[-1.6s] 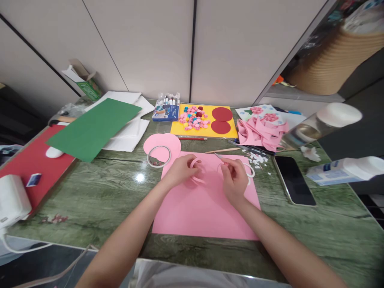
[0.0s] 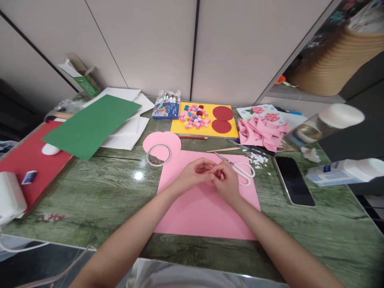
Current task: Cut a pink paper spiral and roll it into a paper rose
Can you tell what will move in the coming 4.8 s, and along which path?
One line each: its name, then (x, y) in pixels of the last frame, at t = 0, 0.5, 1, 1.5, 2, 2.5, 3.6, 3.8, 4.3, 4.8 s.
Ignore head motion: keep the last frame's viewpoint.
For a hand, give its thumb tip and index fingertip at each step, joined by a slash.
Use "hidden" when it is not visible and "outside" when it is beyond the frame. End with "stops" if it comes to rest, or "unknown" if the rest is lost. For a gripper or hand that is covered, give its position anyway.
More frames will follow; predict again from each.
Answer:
left hand: (217, 176)/(216, 167) (210, 173)/(208, 162) (215, 174)/(211, 164) (211, 172)/(208, 163) (213, 172)/(209, 163) (215, 175)/(211, 165) (213, 172)/(209, 164) (212, 170)/(207, 162) (211, 170)/(208, 162) (214, 173)/(210, 165)
right hand: (209, 172)/(211, 175) (209, 173)/(203, 168) (208, 171)/(210, 173) (208, 172)/(207, 170) (210, 171)/(206, 168) (209, 172)/(214, 176) (210, 170)/(212, 173) (209, 170)/(209, 170) (210, 170)/(204, 166) (209, 170)/(212, 174)

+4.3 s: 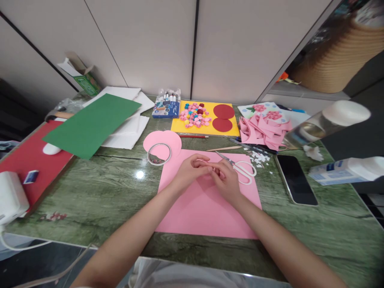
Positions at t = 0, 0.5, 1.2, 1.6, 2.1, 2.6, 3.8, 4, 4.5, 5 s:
right hand: (211, 169)/(205, 165) (210, 169)/(213, 173) (211, 169)/(211, 169) (210, 170)/(213, 171) (211, 170)/(206, 167) (209, 170)/(212, 172) (209, 171)/(208, 170) (209, 172)/(203, 168) (210, 171)/(214, 175) (209, 172)/(207, 169)

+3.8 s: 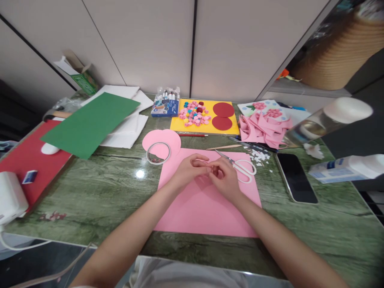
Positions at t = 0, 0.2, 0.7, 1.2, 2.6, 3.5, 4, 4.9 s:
right hand: (209, 170)/(208, 169) (208, 171)/(203, 167) (210, 170)/(214, 174) (208, 171)/(207, 168) (208, 169)/(204, 165) (207, 170)/(203, 166) (208, 168)/(213, 171) (209, 168)/(212, 171)

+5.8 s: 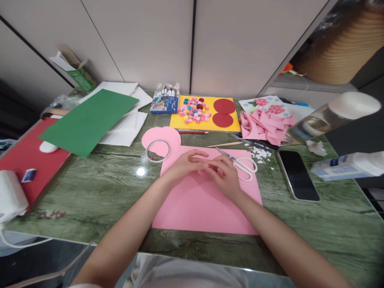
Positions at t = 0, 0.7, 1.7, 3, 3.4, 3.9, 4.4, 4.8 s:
left hand: (206, 166)/(208, 157) (206, 164)/(208, 157) (209, 167)/(209, 159) (213, 168)/(210, 159) (211, 167)/(209, 157) (206, 171)/(209, 160) (206, 174)/(208, 163) (209, 170)/(210, 161)
right hand: (208, 168)/(203, 163) (208, 168)/(205, 165) (208, 168)/(206, 166) (208, 167)/(210, 170) (207, 168)/(208, 167) (206, 170)/(204, 169) (204, 172)/(203, 172) (208, 169)/(205, 168)

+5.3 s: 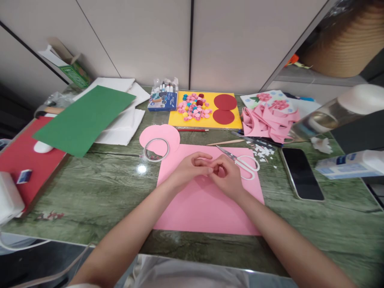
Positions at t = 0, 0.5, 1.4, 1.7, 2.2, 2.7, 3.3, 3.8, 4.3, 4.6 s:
right hand: (209, 169)/(211, 170) (211, 167)/(207, 164) (209, 167)/(207, 165) (209, 166)/(215, 169) (208, 168)/(205, 165) (208, 168)/(205, 165) (210, 167)/(208, 166) (209, 168)/(206, 165) (211, 165)/(210, 166) (209, 166)/(213, 169)

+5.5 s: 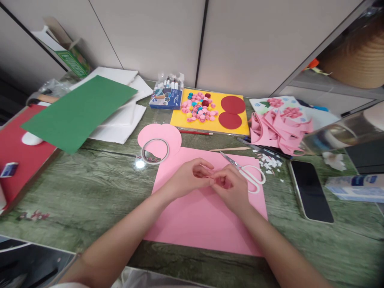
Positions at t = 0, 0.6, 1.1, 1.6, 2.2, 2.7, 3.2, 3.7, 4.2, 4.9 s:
left hand: (215, 183)/(213, 171) (214, 179)/(211, 168) (216, 177)/(212, 166) (214, 178)/(211, 167) (218, 178)/(213, 168) (214, 182)/(212, 171) (217, 177)/(212, 168) (214, 181)/(211, 168) (214, 176)/(211, 166) (210, 174)/(208, 164)
right hand: (211, 178)/(212, 180) (210, 180)/(209, 176) (213, 176)/(211, 175) (212, 179)/(209, 173) (214, 177)/(212, 175) (211, 181)/(204, 174) (214, 176)/(212, 175) (212, 180)/(204, 173) (214, 176)/(212, 175) (211, 178)/(207, 170)

